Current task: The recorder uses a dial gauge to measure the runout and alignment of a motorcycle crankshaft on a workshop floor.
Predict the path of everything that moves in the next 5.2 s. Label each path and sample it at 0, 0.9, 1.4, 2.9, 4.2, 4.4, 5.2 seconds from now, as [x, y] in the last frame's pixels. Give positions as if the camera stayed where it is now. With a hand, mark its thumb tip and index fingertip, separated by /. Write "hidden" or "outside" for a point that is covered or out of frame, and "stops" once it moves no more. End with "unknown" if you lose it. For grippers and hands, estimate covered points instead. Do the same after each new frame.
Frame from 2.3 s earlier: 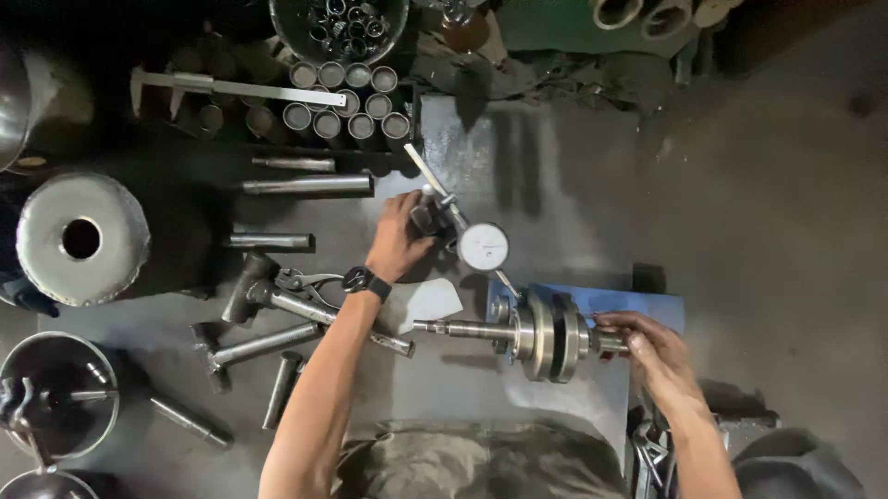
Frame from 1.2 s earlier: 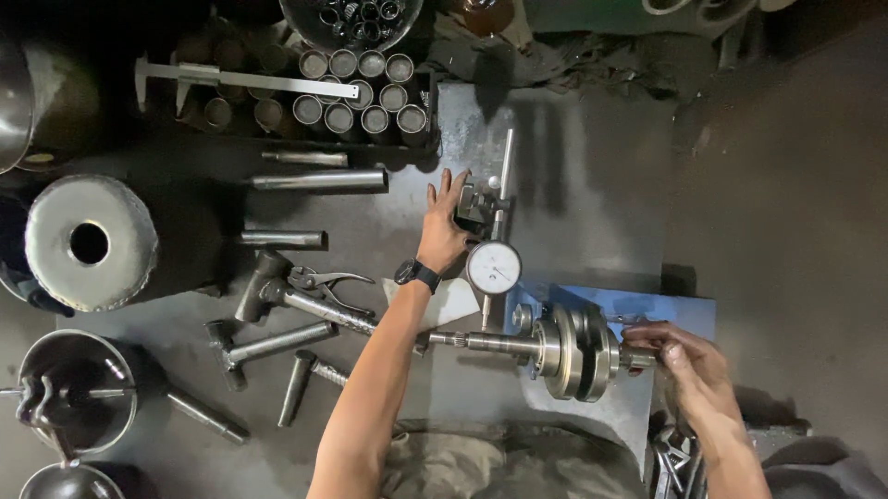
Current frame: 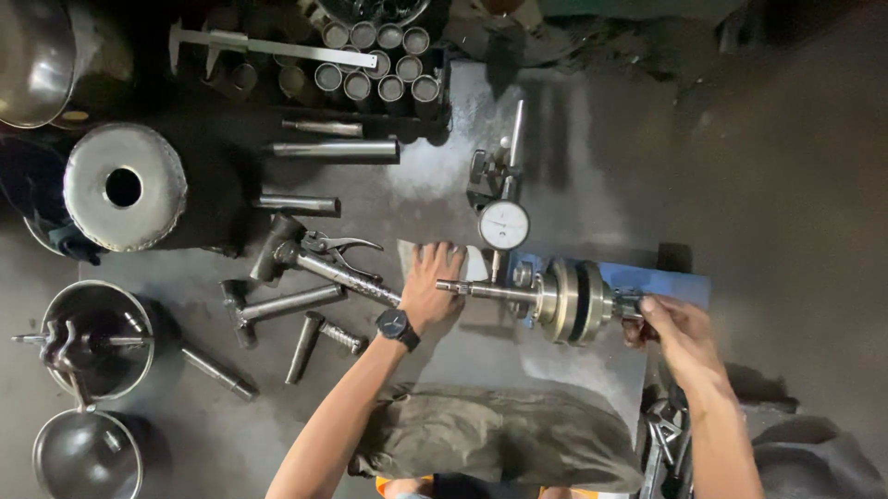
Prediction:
left hand: [459, 294]/[459, 249] [512, 335]/[508, 308] [529, 334]/[519, 294] [532, 339]/[519, 299] stops
right hand: [641, 300]/[632, 309] [654, 305]/[637, 312] [640, 331]/[641, 298] [640, 325]/[640, 303] [632, 333]/[638, 294] [650, 311]/[651, 304] [640, 310]/[636, 316]

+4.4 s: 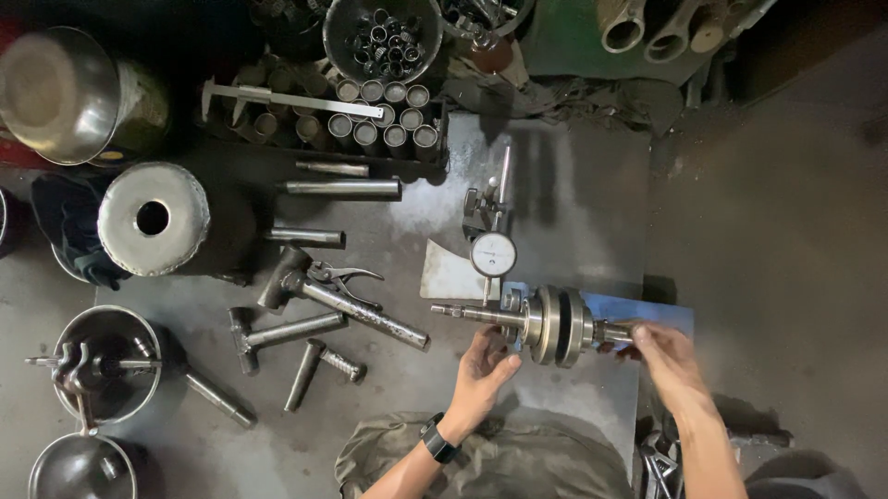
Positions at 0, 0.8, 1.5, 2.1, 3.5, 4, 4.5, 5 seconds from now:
steel motorcycle crankshaft with connecting rod: [558, 326] [559, 326] [588, 422] [481, 383] [580, 314] [556, 305] [560, 325] [559, 336]
left hand: [516, 359]/[503, 319] [515, 362]/[505, 326] [511, 437]/[508, 396] [414, 350]/[461, 321] [475, 240]/[471, 186] [479, 239]/[470, 180] [472, 237]/[466, 182] [453, 257]/[437, 216]
right hand: [630, 334]/[632, 329] [621, 333]/[619, 340] [681, 430]/[674, 407] [578, 390]/[564, 356] [616, 349]/[614, 332] [567, 311]/[571, 299] [621, 424]/[590, 409] [688, 332]/[680, 337]

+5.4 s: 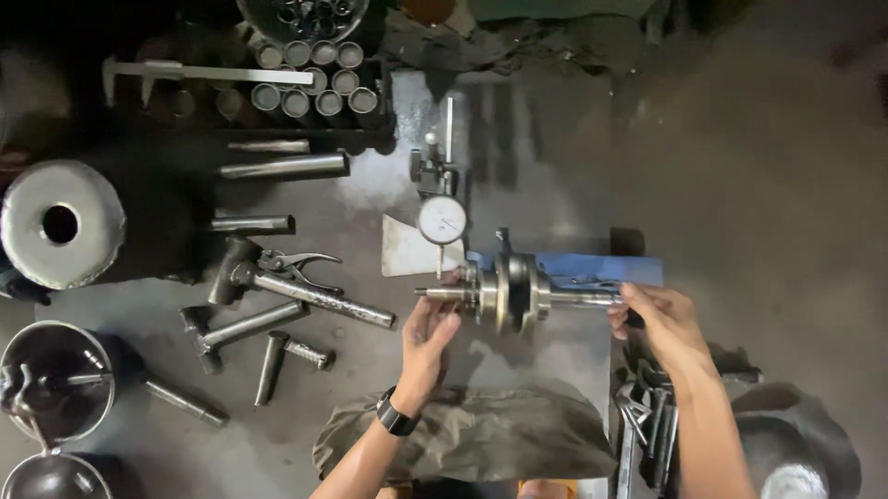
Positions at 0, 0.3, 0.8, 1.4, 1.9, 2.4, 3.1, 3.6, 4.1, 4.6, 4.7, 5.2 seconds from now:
steel motorcycle crankshaft with connecting rod: [513, 292] [508, 292] [511, 293] [510, 291] [520, 295] [521, 307] [526, 311] [528, 312] [525, 311] [525, 308] [524, 307] [513, 302]
left hand: [457, 321]/[451, 278] [469, 315]/[460, 276] [478, 321]/[460, 277] [471, 319]/[453, 277] [426, 215]/[394, 158] [443, 205]/[424, 151] [440, 207]/[427, 153] [442, 209]/[426, 153] [441, 213]/[427, 154] [427, 241]/[412, 214] [429, 272]/[427, 254] [456, 310]/[461, 303]
right hand: [627, 288]/[618, 301] [616, 291]/[607, 299] [615, 311]/[610, 290] [615, 310]/[614, 291] [644, 280]/[625, 277] [646, 295]/[615, 306] [624, 312]/[620, 303] [639, 299]/[627, 310] [625, 319]/[623, 303] [638, 296]/[622, 302] [638, 296]/[619, 301] [616, 301]/[610, 287]

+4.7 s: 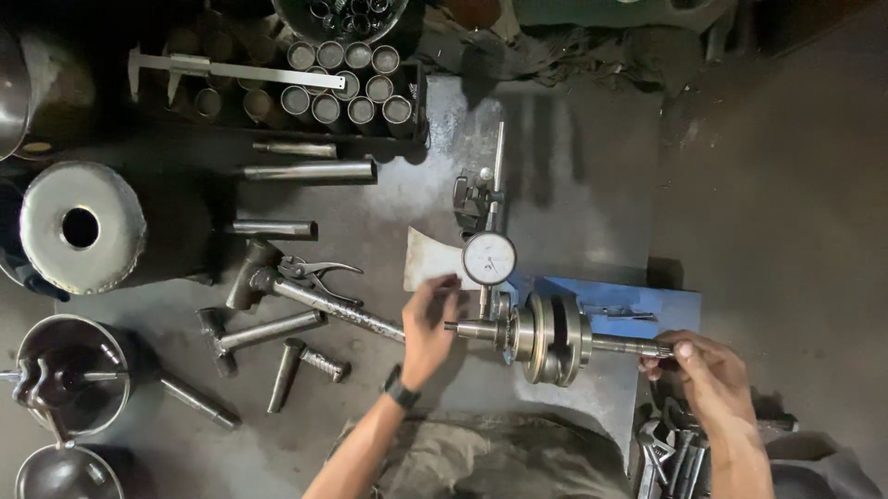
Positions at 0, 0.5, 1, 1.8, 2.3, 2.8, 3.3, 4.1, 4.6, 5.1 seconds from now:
steel motorcycle crankshaft with connecting rod: [552, 338] [545, 338] [555, 445] outside outside outside [563, 368] [546, 328] stops
left hand: [457, 297]/[455, 277] [485, 344]/[490, 336] [497, 428]/[557, 438] [752, 495]/[756, 452] [694, 394]/[682, 369] outside/[701, 463] [497, 372]/[497, 369] [488, 335]/[487, 331] [510, 354]/[487, 295] [516, 352]/[503, 315]
right hand: [680, 342]/[657, 343] [656, 347]/[651, 330] [654, 459]/[619, 439] outside outside outside [575, 434]/[592, 311] [550, 389]/[570, 280] [666, 332]/[650, 342] [658, 339]/[648, 342]

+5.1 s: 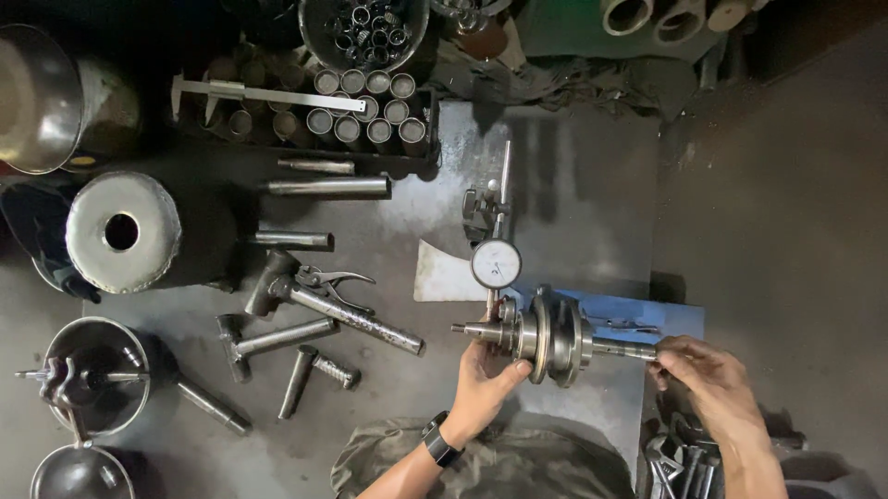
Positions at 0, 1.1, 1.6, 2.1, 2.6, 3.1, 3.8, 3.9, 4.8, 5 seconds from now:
left hand: [526, 365]/[513, 330] [527, 367]/[502, 312] stops
right hand: [665, 356]/[655, 359] [661, 369]/[660, 347] [678, 349]/[670, 353] [662, 368]/[661, 345] [675, 353]/[668, 353] [659, 373]/[662, 351] [680, 348]/[659, 345] [678, 350]/[660, 348] [659, 372]/[664, 346] [659, 371]/[665, 345]

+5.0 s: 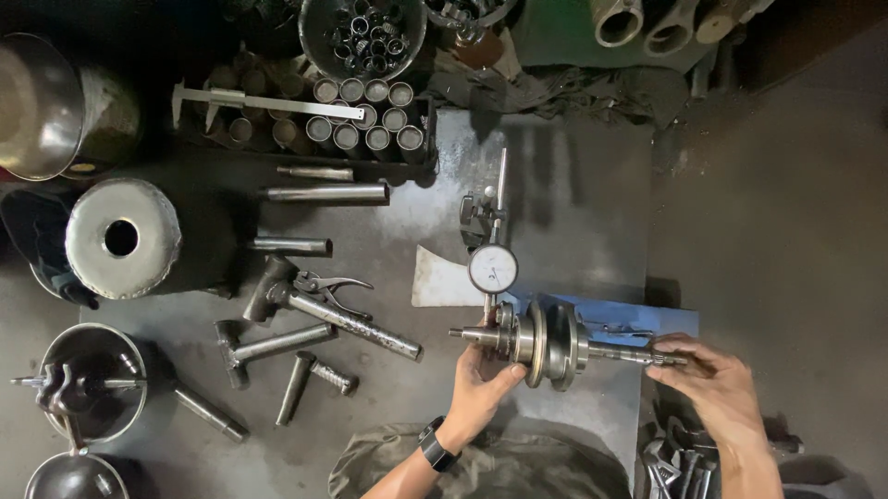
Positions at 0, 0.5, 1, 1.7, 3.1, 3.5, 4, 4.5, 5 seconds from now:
steel motorcycle crankshaft with connecting rod: [551, 344] [551, 344] [551, 346] [552, 345] [561, 421] outside outside outside outside
left hand: [521, 369]/[499, 314] [522, 368]/[500, 315] [522, 369]/[497, 315] [521, 368]/[503, 324] [486, 369]/[538, 360] [671, 444]/[694, 460] outside/[795, 472] [734, 454]/[702, 429] outside/[701, 478]
right hand: [655, 374]/[660, 348] [655, 377]/[663, 353] [656, 364]/[655, 351] [659, 348]/[658, 373] outside/[661, 487] outside/[642, 417] outside outside outside

